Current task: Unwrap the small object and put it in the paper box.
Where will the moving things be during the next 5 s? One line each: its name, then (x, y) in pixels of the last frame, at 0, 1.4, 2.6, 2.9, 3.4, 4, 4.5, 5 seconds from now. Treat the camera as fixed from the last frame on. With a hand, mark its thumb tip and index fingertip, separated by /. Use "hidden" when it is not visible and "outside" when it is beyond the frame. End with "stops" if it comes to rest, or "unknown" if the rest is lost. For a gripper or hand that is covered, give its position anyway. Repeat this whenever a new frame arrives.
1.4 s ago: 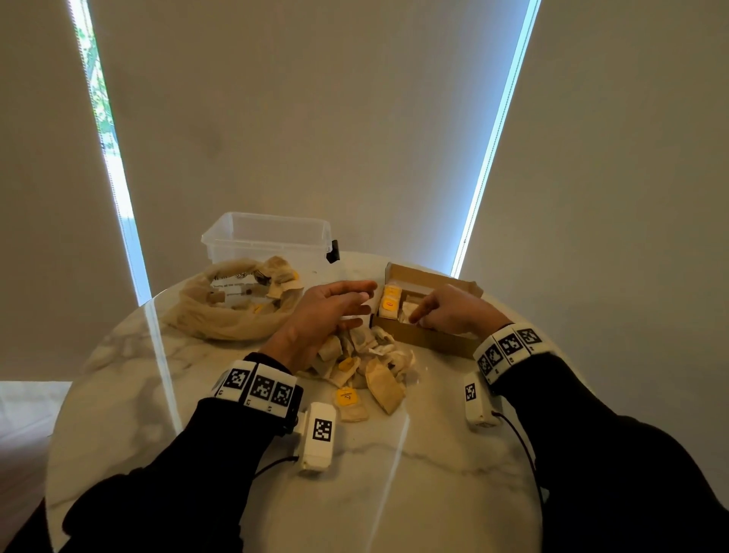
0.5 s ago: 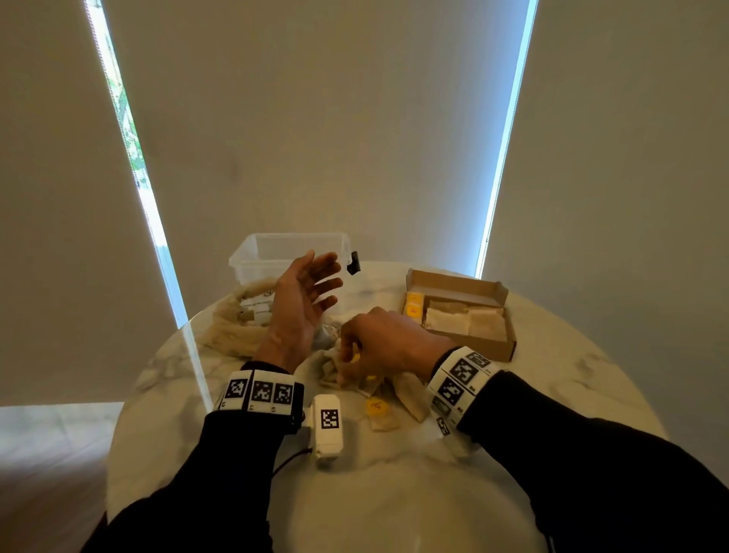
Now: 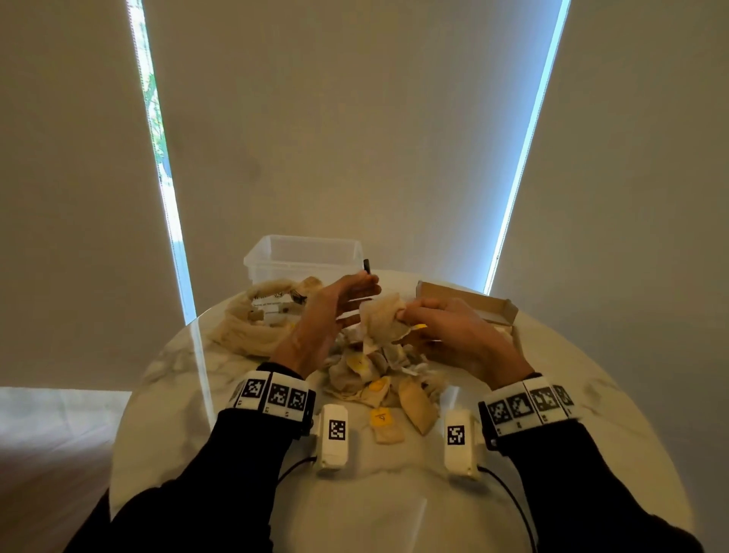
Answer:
beige tea bag: (383, 318) (423, 345) (422, 333) (410, 336) (479, 326) (505, 348) (514, 347) (526, 347)
left hand: (360, 274)/(378, 279) (400, 315)/(398, 287) (398, 320)/(398, 306) (397, 322)/(399, 306) (399, 319)/(405, 315) (402, 319)/(409, 314) (396, 314)/(402, 309) (382, 307)/(389, 304)
right hand: (402, 313)/(395, 319) (398, 345)/(398, 338) (415, 333)/(410, 329) (412, 332)/(405, 328) (479, 329)/(472, 305) (506, 360)/(484, 339) (503, 350)/(493, 353) (418, 377)/(416, 381)

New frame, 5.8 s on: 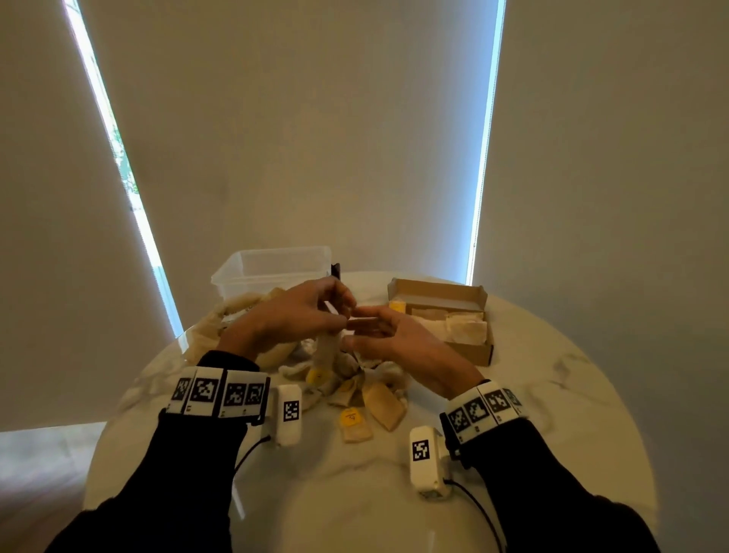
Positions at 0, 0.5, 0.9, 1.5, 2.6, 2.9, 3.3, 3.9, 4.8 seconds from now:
beige tea bag: (327, 345) (361, 314) (370, 315) (348, 322) (348, 326) (353, 334) (354, 329) (372, 345) (463, 316)
left hand: (341, 322)/(353, 307) (350, 308)/(356, 294) (363, 309)/(363, 304) (368, 318)/(369, 313) (357, 300)/(358, 306) (358, 304)/(358, 317) (356, 314)/(352, 325) (368, 343)/(366, 329) (360, 318)/(366, 315)
right hand: (349, 341)/(350, 314) (379, 309)/(376, 308) (369, 322)/(369, 311) (378, 314)/(374, 302) (384, 301)/(377, 306) (371, 321)/(368, 321) (370, 333)/(389, 305) (381, 339)/(374, 321) (476, 312)/(466, 297)

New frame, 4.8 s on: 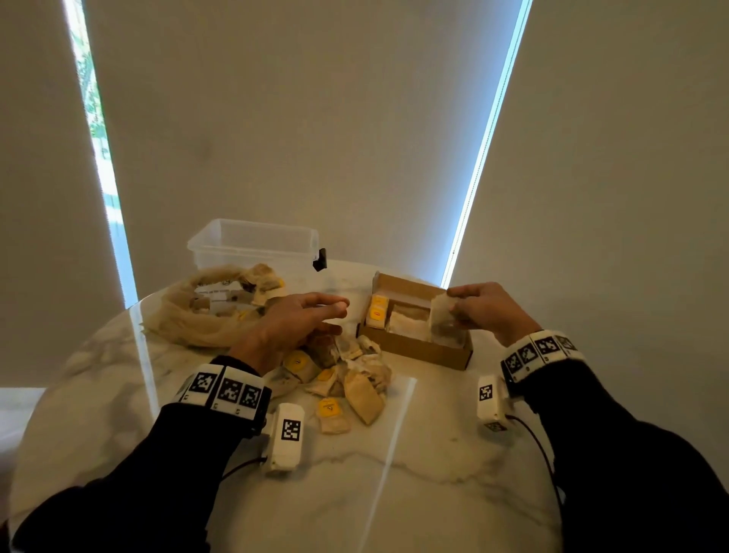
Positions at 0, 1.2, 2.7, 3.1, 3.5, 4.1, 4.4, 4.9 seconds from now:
beige tea bag: hidden hidden (309, 321) (303, 306) (332, 304) (357, 301) (349, 312) (354, 302)
left hand: (344, 304)/(349, 301) (323, 308)/(327, 301) (306, 329)/(309, 309) (300, 287)/(303, 294) (323, 281)/(333, 291) (358, 303)/(362, 304) (355, 309)/(356, 308) (346, 308)/(340, 298)
right hand: (454, 313)/(446, 298) (383, 303)/(380, 302) (355, 314)/(351, 314) (352, 323)/(350, 334) (345, 302)/(344, 299) (377, 283)/(372, 288) (372, 292)/(365, 295) (363, 307)/(362, 307)

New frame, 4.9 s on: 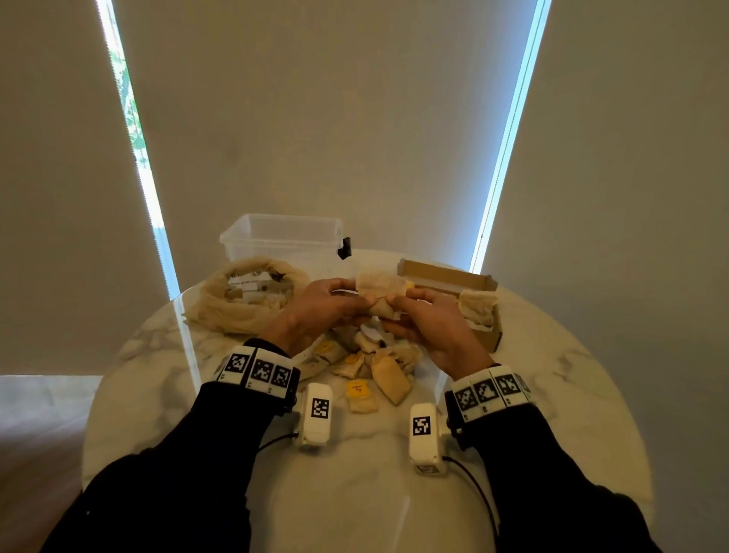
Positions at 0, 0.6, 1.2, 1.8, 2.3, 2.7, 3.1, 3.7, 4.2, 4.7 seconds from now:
beige tea bag: (382, 293) (377, 307) (377, 307) (435, 278) (427, 296) (434, 291) (433, 292) (434, 302) stops
left hand: (374, 299)/(368, 290) (370, 305)/(367, 297) (367, 312)/(375, 293) (371, 295)/(374, 282) (369, 295)/(371, 283) (368, 295)/(372, 283) (370, 295)/(373, 283) (367, 292)/(372, 282) (361, 289)/(368, 281) (323, 269)/(328, 268)
right hand: (391, 298)/(390, 298) (390, 307)/(380, 299) (385, 309)/(383, 294) (444, 279)/(440, 267) (439, 299)/(432, 286) (440, 287)/(445, 287) (444, 291)/(444, 289) (444, 291)/(448, 293) (437, 302)/(429, 307) (401, 287)/(391, 277)

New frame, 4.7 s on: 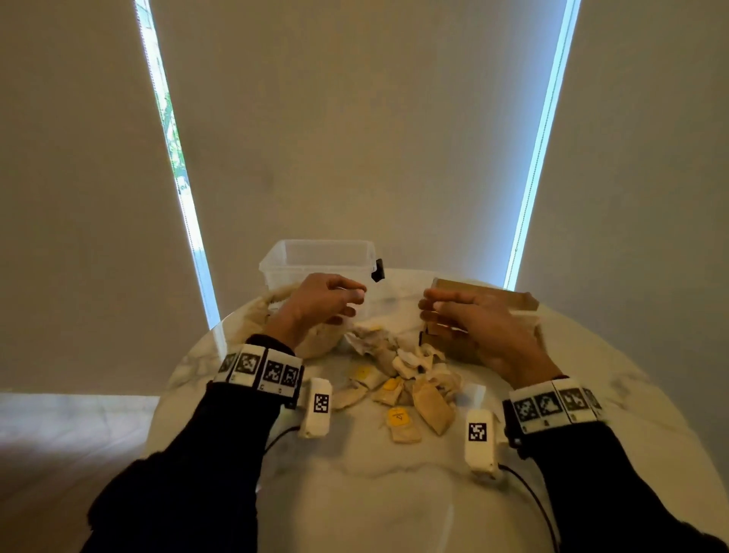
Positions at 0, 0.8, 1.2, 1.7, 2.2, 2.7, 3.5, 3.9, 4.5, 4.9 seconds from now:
beige tea bag: hidden (388, 357) (381, 349) (399, 320) (403, 320) (404, 319) (410, 319) (413, 320) (424, 312) (429, 312)
handful of tea bags: hidden hidden hidden (305, 308) (302, 293) (375, 371) stops
right hand: (440, 307)/(428, 296) (391, 361)/(384, 349) (387, 348)/(381, 338) (415, 312)/(411, 301) (418, 314)/(412, 302) (418, 314)/(412, 303) (420, 321)/(427, 302) (426, 321)/(421, 296) (430, 310)/(430, 305) (433, 311)/(433, 303)

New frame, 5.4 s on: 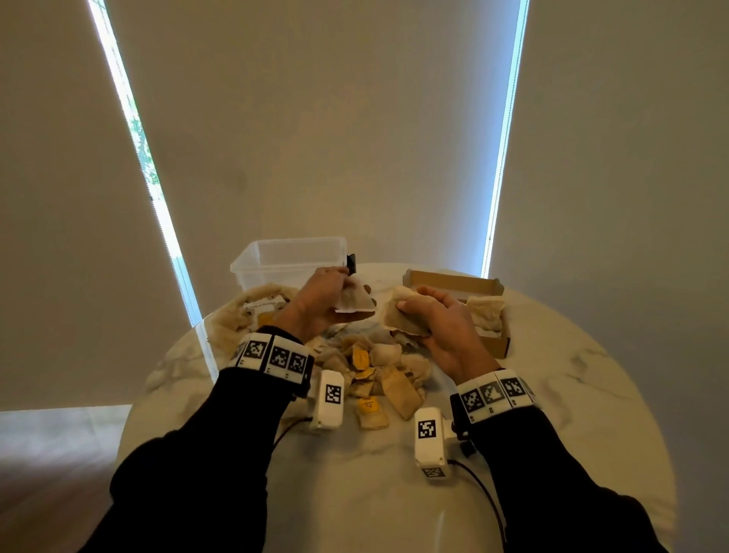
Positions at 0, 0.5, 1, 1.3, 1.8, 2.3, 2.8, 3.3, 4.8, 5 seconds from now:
beige tea bag: (403, 311) (401, 301) (394, 314) (396, 311) (393, 322) (396, 320) (423, 306) (477, 317) hidden hidden
pale tea bag: (354, 298) hidden hidden hidden hidden hidden hidden hidden (360, 325) (360, 319)
left hand: (350, 283)/(356, 274) (391, 288)/(387, 292) (377, 285)/(379, 291) (385, 293)/(381, 312) (387, 304)/(380, 314) (390, 318)/(382, 318) (379, 301)/(377, 316) (380, 302)/(379, 316) (372, 284)/(381, 309) (345, 266)/(376, 295)
right hand: (399, 306)/(414, 288) (406, 295)/(409, 291) (397, 308)/(397, 305) (411, 305)/(404, 305) (401, 325)/(396, 319) (404, 329)/(401, 318) (433, 314)/(436, 282) (489, 319)/(479, 309) (470, 326)/(467, 326) (404, 303)/(403, 302)

